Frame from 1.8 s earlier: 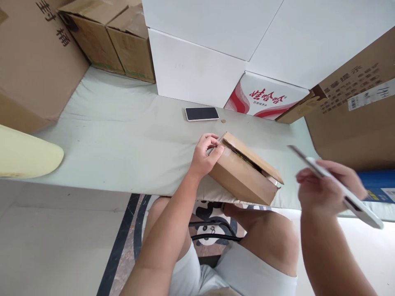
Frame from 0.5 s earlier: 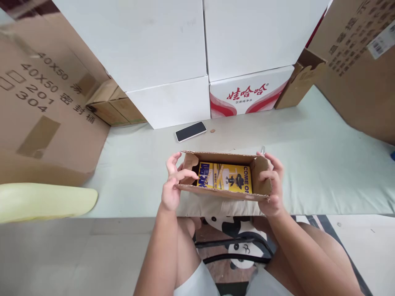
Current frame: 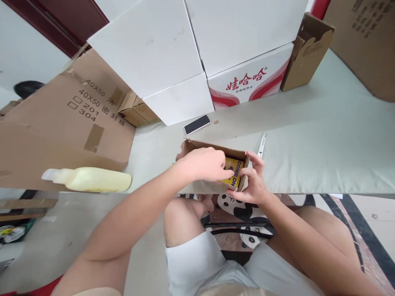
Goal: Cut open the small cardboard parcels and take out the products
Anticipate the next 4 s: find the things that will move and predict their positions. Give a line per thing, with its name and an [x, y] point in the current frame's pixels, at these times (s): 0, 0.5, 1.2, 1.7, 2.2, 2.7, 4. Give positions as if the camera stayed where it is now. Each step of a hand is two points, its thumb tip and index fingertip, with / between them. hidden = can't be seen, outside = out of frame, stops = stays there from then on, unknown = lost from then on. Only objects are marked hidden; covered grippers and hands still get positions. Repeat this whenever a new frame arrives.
small brown cardboard parcel: [213, 164] [215, 163] [218, 163] [220, 159] [232, 145] [258, 122] [260, 120]
yellow product box: [231, 172] [218, 164] [203, 156] [208, 147] [170, 113] [189, 165] [208, 167]
right hand: [225, 189]/[237, 174] [230, 187]/[242, 176] [228, 184]/[239, 174] [223, 183]/[232, 168] [233, 164]/[245, 152] [265, 154]/[294, 136] [217, 185]/[218, 159]

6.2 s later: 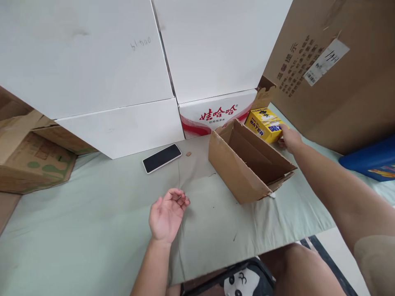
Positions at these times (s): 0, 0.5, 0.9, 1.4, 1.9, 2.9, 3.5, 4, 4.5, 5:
small brown cardboard parcel: [248, 162] [248, 162] [253, 159] [310, 140] [284, 127] [264, 106] stops
yellow product box: [265, 126] [257, 118] [257, 118] [257, 118] [257, 118] hidden hidden hidden hidden hidden
taped cardboard parcel with green print: [31, 156] [31, 156] [31, 156] [31, 156] [31, 156] [31, 156] [12, 170] [33, 162] [78, 189] [188, 211]
left hand: [161, 197]/[177, 196] [158, 196]/[174, 196] [140, 214]/[158, 212] [127, 232]/[147, 226] [151, 215]/[151, 234] [125, 212]/[133, 230] [59, 246]/[79, 259] [23, 266]/[67, 266] outside/[23, 295] [107, 241]/[119, 198]
right hand: [277, 125]/[276, 130] [271, 118]/[267, 120] [284, 178]/[287, 170] [352, 179]/[365, 168] [306, 139]/[311, 132] [225, 120]/[223, 121] [1, 204]/outside outside [89, 209]/[66, 197] [255, 193]/[258, 181]

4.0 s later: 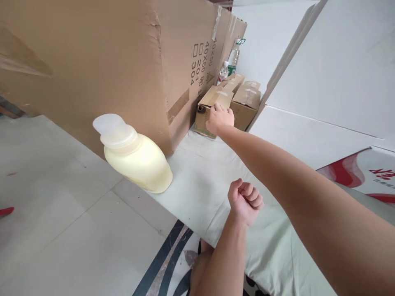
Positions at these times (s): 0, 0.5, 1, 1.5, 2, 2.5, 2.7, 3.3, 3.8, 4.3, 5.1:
taped cardboard parcel with green print: [211, 111] [231, 144] [341, 241] [356, 260] [369, 273] [389, 291] [389, 289] [364, 269] [353, 264] [345, 261] [355, 289]
left hand: [244, 179]/[240, 195] [212, 178]/[217, 190] [325, 216]/[313, 185] outside/[362, 222] outside/[384, 245] outside/[384, 247] outside/[385, 248] outside/[374, 235] outside/[379, 233] [389, 239]/[349, 240] outside
right hand: [209, 121]/[210, 110] [271, 172]/[264, 153] outside outside unknown

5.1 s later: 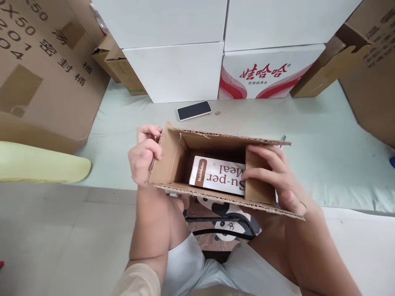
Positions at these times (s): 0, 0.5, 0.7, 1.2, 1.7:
taped cardboard parcel with green print: [221, 171] [232, 169] [237, 168] [235, 175] [234, 158]
white Su-per Meal box: [217, 175] [240, 179] [234, 175] [238, 135] outside
left hand: [149, 152]/[161, 165] [249, 190]/[250, 164] [238, 193]/[251, 166] [257, 122]/[259, 81] outside

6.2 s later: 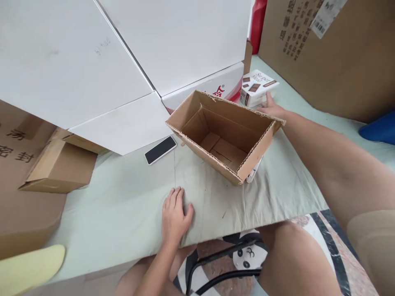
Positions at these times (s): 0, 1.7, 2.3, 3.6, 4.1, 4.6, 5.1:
white utility knife: [254, 171] [254, 171] [254, 171] [254, 171] [254, 171] [261, 165] [319, 199]
taped cardboard parcel with green print: [223, 136] [304, 86] [262, 64] stops
white Su-per Meal box: [257, 87] [244, 87] hidden hidden hidden hidden hidden
narrow taped cardboard parcel: [60, 166] [60, 166] [60, 166] [71, 172] [189, 179] [183, 180] [212, 199]
left hand: [187, 203]/[182, 190] [188, 206]/[184, 191] [170, 198]/[168, 215] [90, 218]/[90, 235] [102, 208]/[113, 199] [142, 194]/[141, 176] [175, 213]/[168, 197]
right hand: [257, 108]/[265, 92] [341, 101]/[337, 97] [237, 90]/[233, 104] [68, 192]/[57, 181] [197, 191]/[197, 165] [249, 170]/[252, 166] [286, 189]/[281, 172]

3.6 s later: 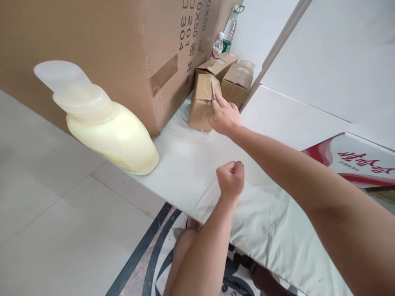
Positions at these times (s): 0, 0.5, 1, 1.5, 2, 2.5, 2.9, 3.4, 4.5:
white utility knife: [386, 264] [386, 264] outside outside outside outside outside outside outside
narrow taped cardboard parcel: [204, 101] [314, 207] [307, 203] [354, 255] [364, 259] [376, 265] [386, 272] [371, 261] outside
left hand: [239, 163]/[230, 177] [278, 172]/[269, 167] [314, 194]/[304, 173] [352, 245]/[330, 218] [367, 265]/[339, 232] [370, 264]/[337, 229] [374, 271]/[339, 231] [375, 266]/[332, 219] outside/[325, 256]
right hand: [208, 117]/[206, 101] [379, 246]/[367, 216] [372, 254]/[365, 250] outside outside outside outside outside outside

